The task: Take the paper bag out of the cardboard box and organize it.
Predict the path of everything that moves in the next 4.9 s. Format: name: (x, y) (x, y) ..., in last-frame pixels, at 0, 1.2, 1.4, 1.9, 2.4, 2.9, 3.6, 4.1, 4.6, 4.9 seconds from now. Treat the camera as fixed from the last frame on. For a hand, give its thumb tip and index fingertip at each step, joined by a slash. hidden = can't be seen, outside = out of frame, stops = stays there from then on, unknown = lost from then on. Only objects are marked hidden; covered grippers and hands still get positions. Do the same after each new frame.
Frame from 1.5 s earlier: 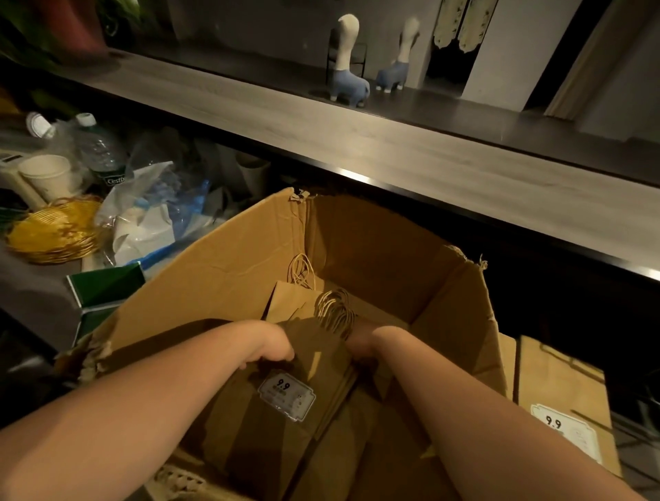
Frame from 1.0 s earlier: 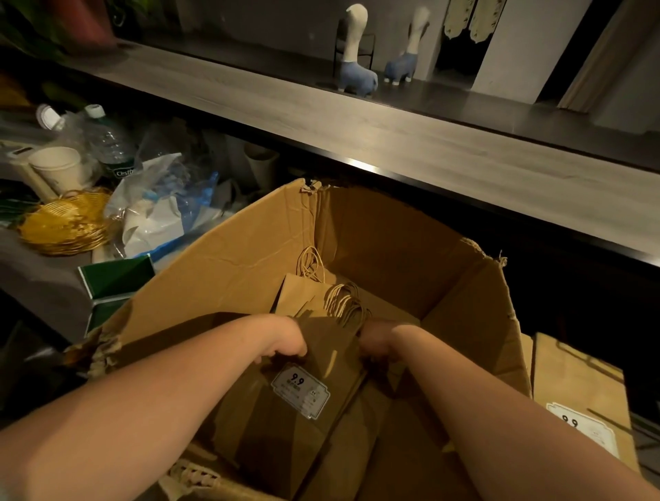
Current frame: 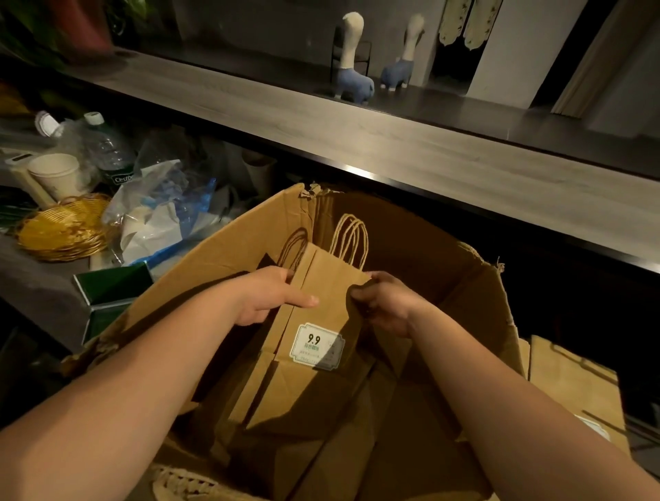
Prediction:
thick bundle of brown paper bags: (307, 346) (288, 288) (282, 291) (280, 289) (274, 289) (314, 302) (336, 284) (351, 279) (339, 272) (334, 314)
left hand: (317, 307)/(314, 294) (295, 266)/(286, 261) (283, 268)/(276, 267) (277, 265)/(273, 265) (273, 267)/(269, 267) (280, 264)/(279, 264) (320, 262)/(315, 240) (337, 236)/(336, 244) (334, 280)/(327, 263) (329, 312)/(320, 290)
right hand: (352, 296)/(352, 279) (352, 356)/(357, 356) (345, 359)/(356, 338) (344, 352)/(344, 341) (333, 354)/(338, 347) (363, 266)/(346, 252) (423, 221)/(408, 213) (398, 236)/(393, 222) (373, 248)/(369, 225) (356, 288)/(349, 267)

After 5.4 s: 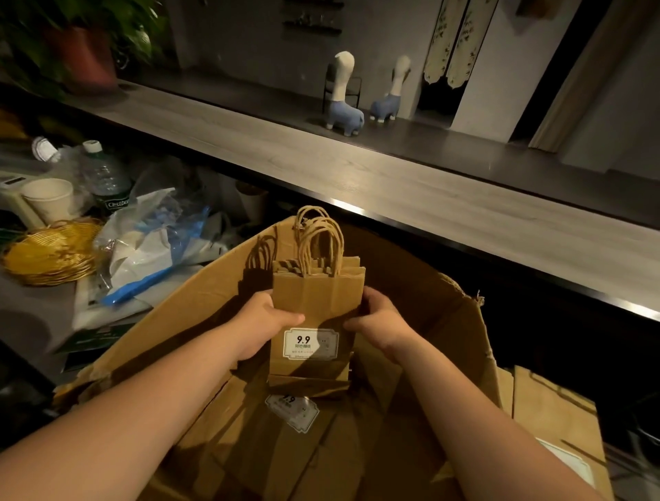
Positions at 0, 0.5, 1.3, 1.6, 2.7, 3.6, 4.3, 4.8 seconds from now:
thick bundle of brown paper bags: (313, 331) (316, 331) (321, 332) (331, 314) (642, 427) outside (579, 476) (600, 485)
left hand: (306, 321)/(304, 303) (305, 326)/(305, 303) (314, 316)/(312, 296) (321, 275)/(319, 262) (582, 360)/(563, 328) outside/(542, 466) (557, 443)/(503, 388) (566, 457)/(530, 393)
right hand: (342, 322)/(340, 292) (345, 329)/(338, 298) (343, 315)/(338, 299) (351, 281)/(344, 272) outside/(646, 436) outside outside/(616, 475) outside/(643, 499)

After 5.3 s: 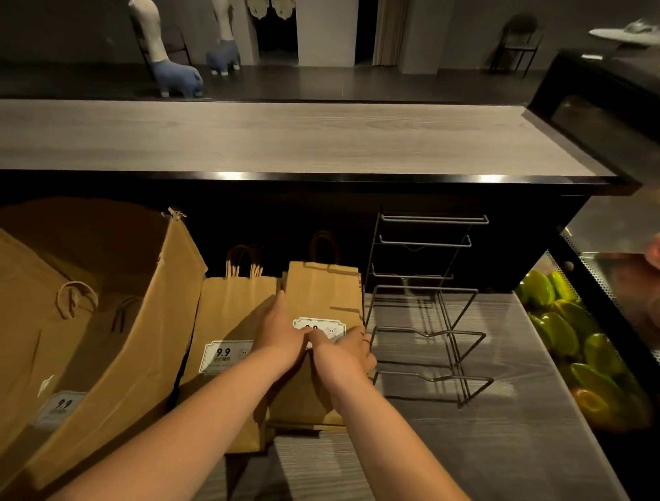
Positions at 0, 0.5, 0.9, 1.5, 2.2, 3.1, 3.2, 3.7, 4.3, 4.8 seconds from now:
thick bundle of brown paper bags: (320, 336) (312, 339) (309, 339) (265, 313) stops
thin bundle of brown paper bags: (62, 406) (62, 406) (62, 406) (62, 406) (62, 406) (42, 422) (44, 420) (14, 358) (37, 323) outside
left hand: (304, 325)/(284, 291) (294, 318)/(279, 281) (288, 324)/(270, 290) (242, 273)/(234, 249) outside (19, 393)/(16, 398) (28, 389)/(26, 387) (3, 342)/(18, 326) (20, 343)/(21, 325) outside
right hand: (313, 328)/(361, 325) (308, 317)/(346, 316) (305, 311)/(331, 314) (253, 278)/(256, 255) (7, 279)/(9, 273) (87, 354)/(107, 355) (89, 354)/(106, 353) (38, 301)/(73, 285) (73, 319)/(86, 294) outside

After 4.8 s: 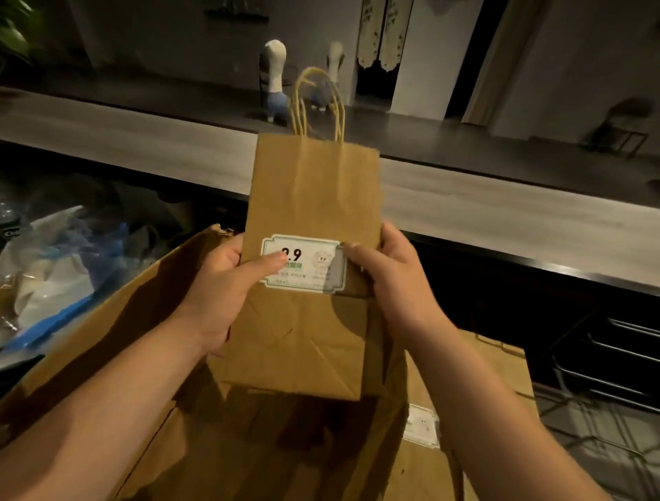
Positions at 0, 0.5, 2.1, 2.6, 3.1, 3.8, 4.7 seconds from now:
thick bundle of brown paper bags: (497, 377) (497, 377) (497, 377) (497, 377) (497, 377) (523, 434) (519, 437)
thin bundle of brown paper bags: (307, 269) (478, 331) (439, 406) (429, 419) (440, 419) stops
left hand: (284, 260)/(290, 243) (450, 292)/(445, 277) (420, 383)/(405, 342) (413, 391)/(396, 349) (450, 443)/(449, 378) (488, 405)/(470, 382) (484, 405)/(458, 369)
right hand: (340, 244)/(338, 232) (495, 299)/(482, 292) (430, 395)/(439, 379) (418, 391)/(429, 378) (484, 401)/(483, 381) (508, 405)/(536, 399) (516, 399)/(528, 405)

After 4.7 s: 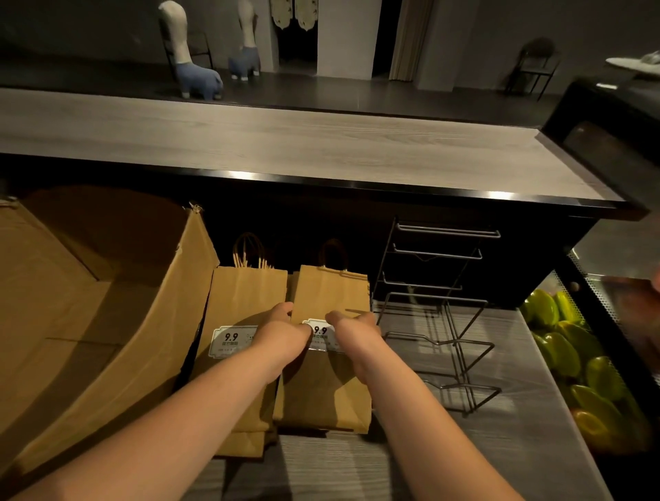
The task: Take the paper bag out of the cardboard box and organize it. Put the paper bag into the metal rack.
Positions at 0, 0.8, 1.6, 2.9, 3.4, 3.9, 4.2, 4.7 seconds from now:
thick bundle of brown paper bags: (327, 346) (323, 346) (312, 282) (316, 287) (304, 275) (314, 267) (366, 263) (459, 294)
left hand: (303, 326)/(289, 300) (302, 327)/(283, 299) (283, 290)/(287, 273) (295, 298)/(291, 301) (297, 312)/(285, 292) (296, 318)/(290, 293) (344, 314)/(340, 281) (422, 332)/(428, 315)
right hand: (329, 314)/(354, 319) (328, 310)/(351, 311) (347, 284)/(342, 261) (336, 296)/(333, 280) (320, 325)/(328, 294) (328, 327)/(337, 290) (381, 322)/(388, 285) (475, 354)/(477, 316)

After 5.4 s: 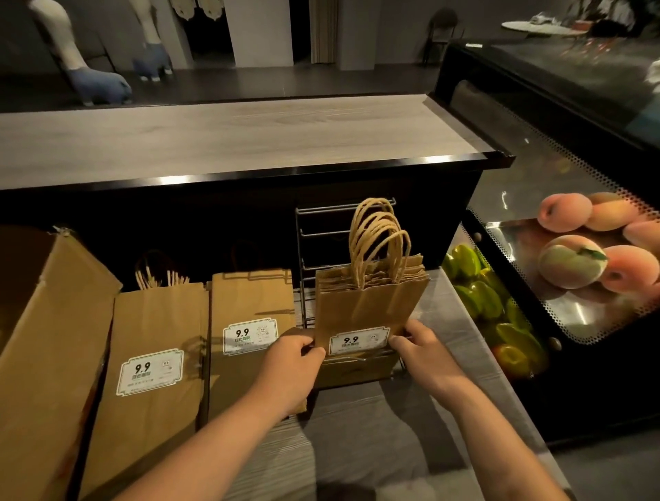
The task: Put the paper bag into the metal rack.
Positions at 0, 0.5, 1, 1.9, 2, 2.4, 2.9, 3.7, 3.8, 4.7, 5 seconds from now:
thick bundle of brown paper bags: (361, 325) (366, 344) (362, 343) (349, 326) stops
stack of brown paper bags: (252, 341) (252, 341) (252, 341) (252, 341) (252, 341) (251, 345) (247, 343) (236, 335) (233, 331) (196, 343) (181, 313)
left hand: (324, 345)/(323, 367) (339, 351)/(339, 358) (322, 362)/(330, 344) (214, 335)/(203, 315) (216, 334)/(205, 311) (224, 334)/(215, 311) (227, 328)/(219, 306) (205, 340)/(203, 318) (196, 345)/(198, 324) (155, 371)/(162, 349) (146, 347)/(143, 334)
right hand: (388, 330)/(375, 319) (394, 347)/(385, 336) (391, 365)/(401, 362) (240, 327)/(255, 303) (244, 327)/(265, 306) (250, 334)/(290, 314) (248, 331)/(283, 317) (253, 322)/(284, 304) (248, 318)/(278, 301) (214, 346)/(214, 326) (200, 325)/(200, 304)

